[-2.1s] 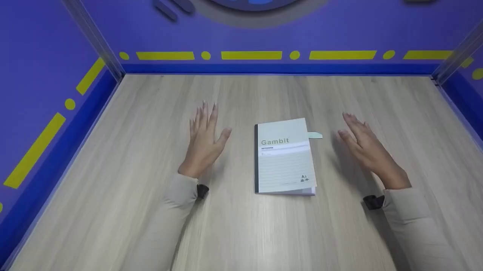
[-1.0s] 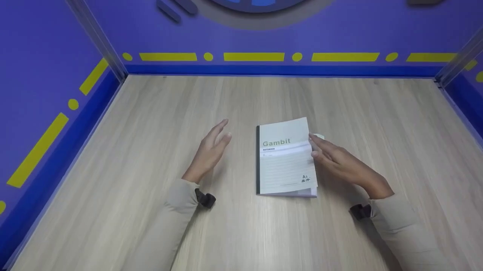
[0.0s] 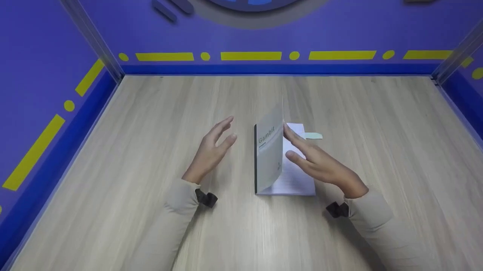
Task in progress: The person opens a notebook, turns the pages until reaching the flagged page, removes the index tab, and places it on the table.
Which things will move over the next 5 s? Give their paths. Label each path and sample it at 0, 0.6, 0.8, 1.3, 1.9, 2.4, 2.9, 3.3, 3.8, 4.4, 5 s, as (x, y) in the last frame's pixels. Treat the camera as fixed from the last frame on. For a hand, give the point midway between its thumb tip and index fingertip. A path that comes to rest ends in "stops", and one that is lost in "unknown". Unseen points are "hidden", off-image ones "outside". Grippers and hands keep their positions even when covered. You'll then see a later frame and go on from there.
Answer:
Gambit notebook with lined pages: (281, 157) (274, 155) (270, 154) (265, 154) (256, 155) (255, 156) (261, 153) stops
left hand: (237, 128) (237, 124) (245, 130) (244, 142) (227, 147) (222, 157) (226, 163) (224, 167) stops
right hand: (288, 141) (263, 163) (260, 168) (271, 170) (294, 173) unknown

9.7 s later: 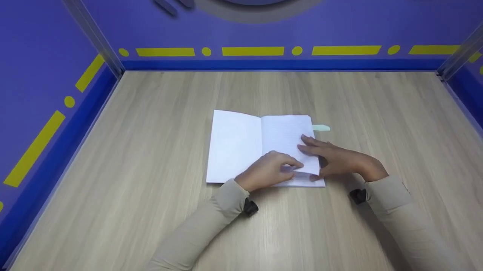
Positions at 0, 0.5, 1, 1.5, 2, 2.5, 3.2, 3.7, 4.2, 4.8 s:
left hand: (300, 172) (298, 169) (293, 155) (281, 139) (268, 130) (250, 133) (231, 137) (230, 136) (238, 154) (233, 162)
right hand: (308, 164) (314, 155) (317, 154) (312, 155) (307, 157) unknown

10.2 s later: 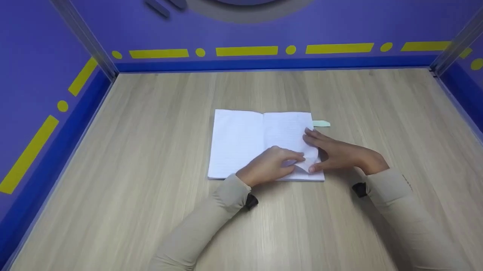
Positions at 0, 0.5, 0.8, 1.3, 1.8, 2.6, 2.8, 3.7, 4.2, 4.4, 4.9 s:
left hand: (301, 166) (297, 161) (295, 156) (286, 143) (271, 130) (246, 126) (239, 128) (224, 135) (225, 139) (229, 141) (233, 157)
right hand: (308, 155) (316, 147) (317, 146) (314, 150) unknown

